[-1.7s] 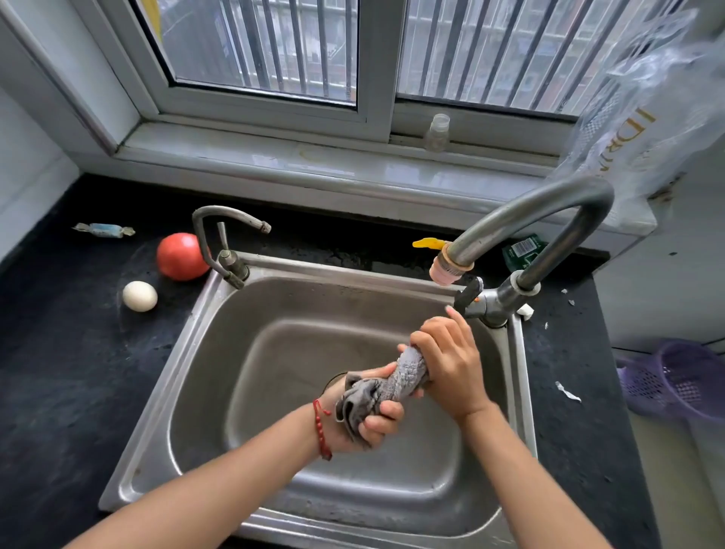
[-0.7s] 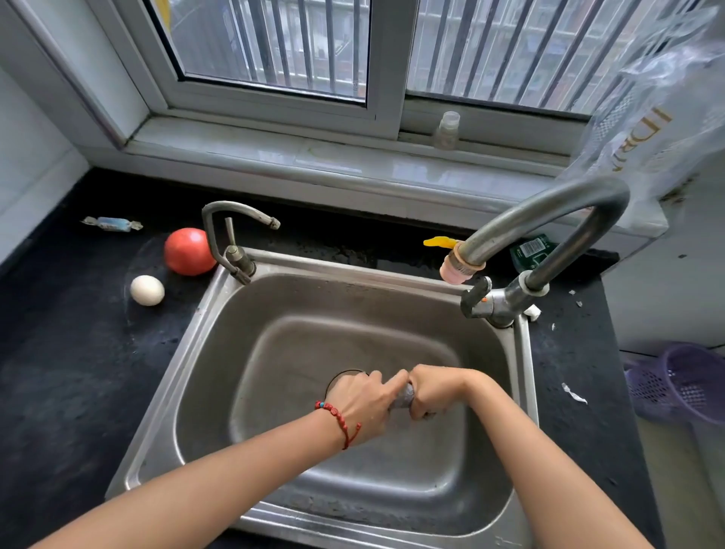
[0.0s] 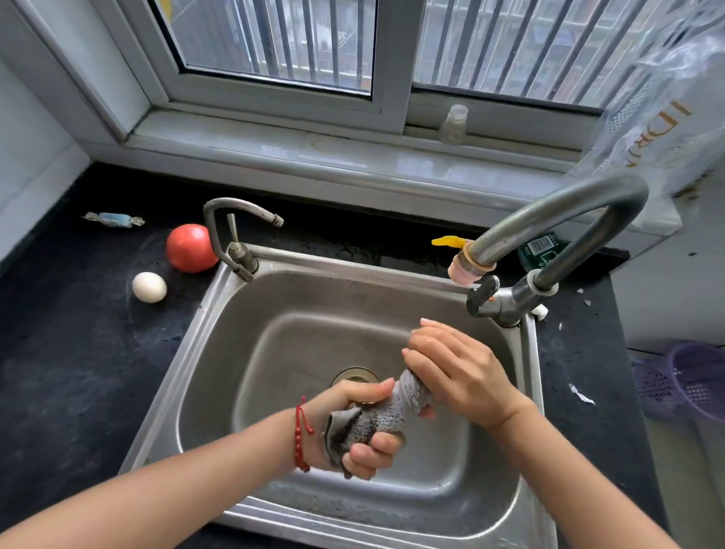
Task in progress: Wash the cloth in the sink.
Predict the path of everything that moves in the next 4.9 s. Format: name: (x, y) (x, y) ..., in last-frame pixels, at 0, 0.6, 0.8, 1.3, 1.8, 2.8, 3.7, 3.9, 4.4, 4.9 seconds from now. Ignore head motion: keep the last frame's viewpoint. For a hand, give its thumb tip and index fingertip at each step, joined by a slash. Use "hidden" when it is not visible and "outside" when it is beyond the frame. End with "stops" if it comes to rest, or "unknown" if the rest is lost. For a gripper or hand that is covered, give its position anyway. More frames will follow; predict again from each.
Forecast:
gray cloth: (383, 415) (386, 397) (391, 392) (403, 403) (397, 386) (386, 393) (343, 405) (351, 385) (360, 400) (334, 397)
left hand: (401, 389)/(437, 419) (378, 400)/(375, 388) (377, 378)/(365, 380) (364, 357)/(362, 358) (388, 376)/(386, 361) (386, 425)/(380, 426) (354, 393)/(318, 392) (339, 437)/(351, 352) (334, 382)/(332, 361) (326, 369)/(317, 318)
right hand: (417, 346)/(410, 348) (407, 401)/(404, 387) (397, 398)/(389, 394) (383, 423)/(392, 419) (402, 397)/(403, 402) (412, 360)/(400, 357) (359, 370)/(370, 374) (345, 398)/(355, 379) (402, 360)/(412, 368) (349, 410)/(376, 355)

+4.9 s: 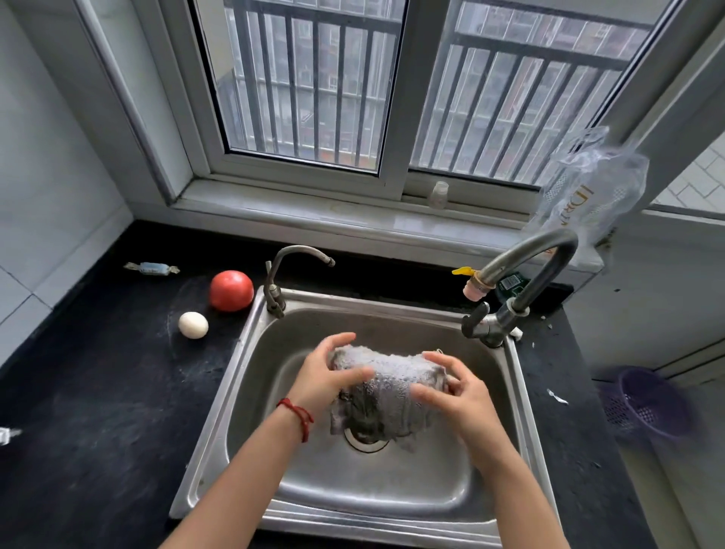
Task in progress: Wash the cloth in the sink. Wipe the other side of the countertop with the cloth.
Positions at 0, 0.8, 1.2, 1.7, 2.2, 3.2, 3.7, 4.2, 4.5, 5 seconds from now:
gray cloth: (385, 392) (399, 402) (373, 400) (366, 409) (354, 452) outside hidden hidden hidden hidden
left hand: (375, 372)/(361, 335) (364, 404)/(377, 377) (376, 384)/(376, 395) (335, 376)/(366, 408) (234, 501)/(237, 491) unknown
right hand: (403, 395)/(416, 356) (411, 374)/(427, 360) (376, 384)/(384, 368) (361, 436)/(367, 388) (356, 465)/(347, 431) outside unknown

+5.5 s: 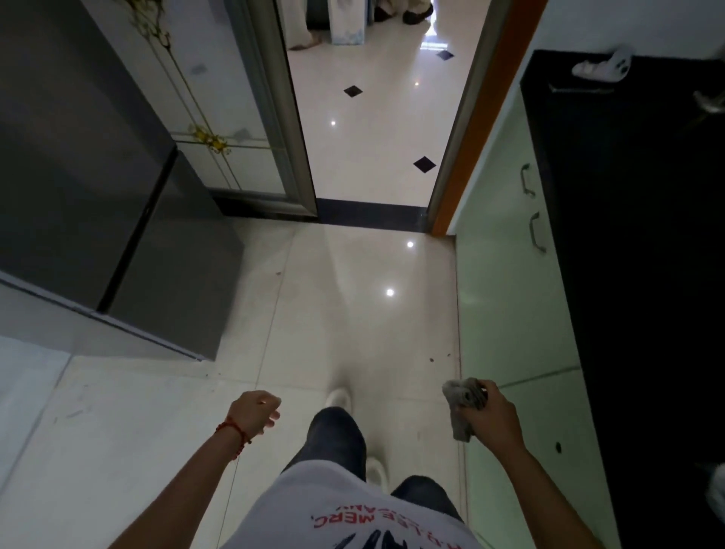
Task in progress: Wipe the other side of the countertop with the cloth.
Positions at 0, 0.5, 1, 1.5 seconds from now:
gray cloth: (463, 403) (472, 296) (504, 290) (535, 280)
left hand: (277, 401)/(279, 408) (335, 238)/(334, 246) (436, 206)/(431, 214) (528, 202)/(526, 208)
right hand: (457, 401)/(467, 386) (470, 292)/(481, 289) (503, 287)/(515, 286) (526, 278)/(552, 283)

